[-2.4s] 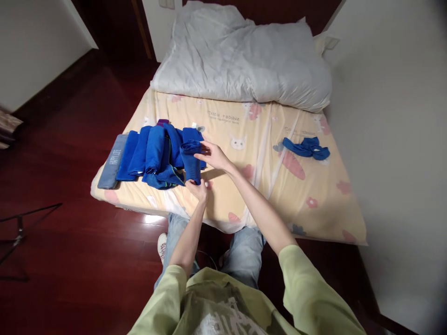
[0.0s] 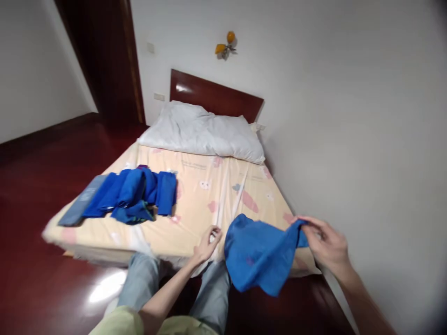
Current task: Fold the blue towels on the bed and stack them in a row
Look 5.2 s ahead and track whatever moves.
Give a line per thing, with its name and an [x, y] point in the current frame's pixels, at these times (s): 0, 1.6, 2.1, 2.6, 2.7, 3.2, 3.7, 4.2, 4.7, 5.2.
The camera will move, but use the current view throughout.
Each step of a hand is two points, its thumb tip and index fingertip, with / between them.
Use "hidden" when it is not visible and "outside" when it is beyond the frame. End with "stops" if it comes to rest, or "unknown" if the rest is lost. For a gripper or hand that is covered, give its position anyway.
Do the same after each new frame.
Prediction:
blue towel with pink spot: [260, 253] [161, 277] [156, 225] [235, 229] [235, 233] [242, 261] [234, 218] [238, 203] [231, 224] [230, 224]
right hand: [298, 224]/[292, 218] [224, 288]/[219, 285] [281, 263]/[277, 260] [366, 270]/[363, 266] [368, 273]/[365, 270] [397, 314]/[390, 309] [330, 227]/[330, 230] [301, 247]/[295, 246] [267, 261]/[261, 253] [266, 261]/[258, 254]

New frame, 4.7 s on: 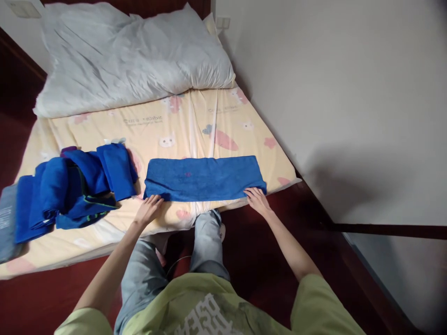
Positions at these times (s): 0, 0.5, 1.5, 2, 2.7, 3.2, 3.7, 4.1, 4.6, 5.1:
left hand: [158, 205]/[163, 202] [154, 201]/[161, 196] [166, 209]/[172, 206] [154, 163]/[156, 159] [165, 153]/[159, 147] [179, 157]/[172, 150] [196, 173]/[194, 162] [191, 182]/[190, 171] [162, 189]/[154, 180] [183, 270]/[193, 261]
right hand: [249, 196]/[242, 191] [248, 196]/[241, 192] [238, 201]/[233, 201] [253, 159]/[252, 156] [245, 150]/[246, 147] [239, 158]/[243, 152] [212, 170]/[213, 159] [216, 179]/[218, 169] [255, 179]/[260, 172] [221, 202]/[220, 198]

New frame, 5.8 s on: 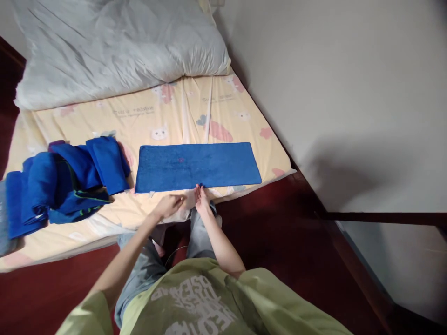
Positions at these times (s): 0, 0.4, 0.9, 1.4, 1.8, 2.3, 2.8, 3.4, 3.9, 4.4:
blue towel with pink spot: [198, 167] [198, 167] [198, 166] [199, 164] [193, 164] [156, 170] [147, 219] [147, 147] [171, 175] [174, 177]
left hand: [184, 199]/[188, 201] [194, 143]/[199, 142] [201, 146]/[200, 146] [199, 136]/[200, 135] [184, 116]/[187, 117] [74, 127]/[75, 115] [50, 203]/[53, 188] [79, 109]/[72, 108] [151, 204]/[148, 200] [151, 208]/[152, 206]
right hand: [202, 187]/[201, 186] [202, 187]/[200, 185] [202, 185]/[199, 185] [201, 187]/[199, 187] [225, 178]/[223, 179] [225, 118]/[227, 130] [227, 166]/[229, 169] [194, 95]/[200, 104] [198, 191]/[205, 195] [204, 196]/[207, 195]

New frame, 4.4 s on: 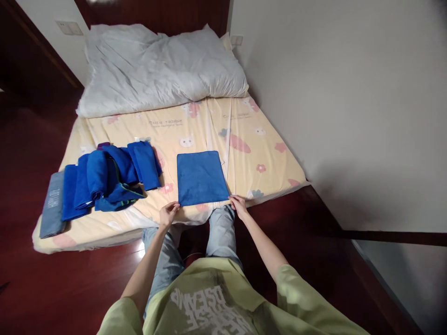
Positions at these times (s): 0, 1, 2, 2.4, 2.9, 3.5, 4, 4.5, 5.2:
blue towel with pink spot: [201, 178] [203, 187] [203, 186] [203, 185] [203, 184] [200, 171] stops
left hand: [180, 204]/[179, 203] [180, 215]/[179, 215] [180, 159]/[180, 162] [182, 161]/[181, 161] [181, 162]/[180, 161] [191, 151]/[187, 148] [196, 158]/[191, 151] [198, 174]/[196, 166] [192, 192]/[189, 181]
right hand: [228, 197]/[229, 197] [231, 205]/[232, 207] [219, 159]/[221, 163] [217, 160]/[218, 161] [216, 161]/[218, 159] [206, 150]/[205, 145] [208, 154]/[210, 149] [208, 171]/[209, 163] [218, 186]/[219, 177]

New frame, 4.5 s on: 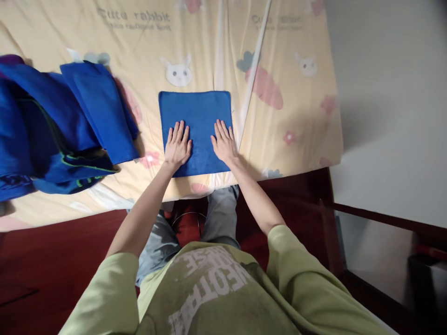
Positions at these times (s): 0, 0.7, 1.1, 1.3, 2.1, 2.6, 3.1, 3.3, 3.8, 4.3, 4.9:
blue towel with pink spot: [198, 132] [198, 132] [198, 132] [198, 132] [199, 154] [198, 148] stops
left hand: [193, 141]/[191, 125] [184, 168]/[179, 150] [182, 178]/[184, 160] [176, 178]/[185, 165] [165, 192]/[175, 183] [166, 182]/[169, 179] [165, 174]/[164, 172] [166, 173]/[164, 172] [166, 173]/[165, 172] [174, 186]/[178, 170] [177, 173]/[183, 157]
right hand: [209, 137]/[211, 121] [222, 161]/[225, 146] [223, 171]/[222, 154] [230, 172]/[222, 162] [237, 181]/[226, 174] [236, 176]/[230, 172] [233, 166]/[232, 167] [233, 165]/[232, 166] [233, 165]/[232, 165] [231, 183]/[228, 168] [227, 170]/[218, 157]

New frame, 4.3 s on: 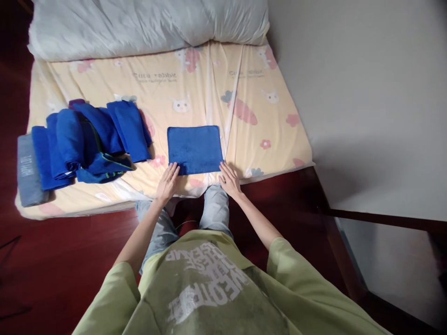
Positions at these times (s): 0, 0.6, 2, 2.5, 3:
left hand: [176, 180]/[180, 167] [180, 171]/[184, 160] [169, 173]/[168, 173] [170, 172]/[169, 173] [178, 180]/[181, 167]
right hand: [221, 176]/[218, 165] [219, 169]/[211, 160] [222, 163]/[222, 167] [222, 165]/[223, 168] [218, 173]/[213, 161]

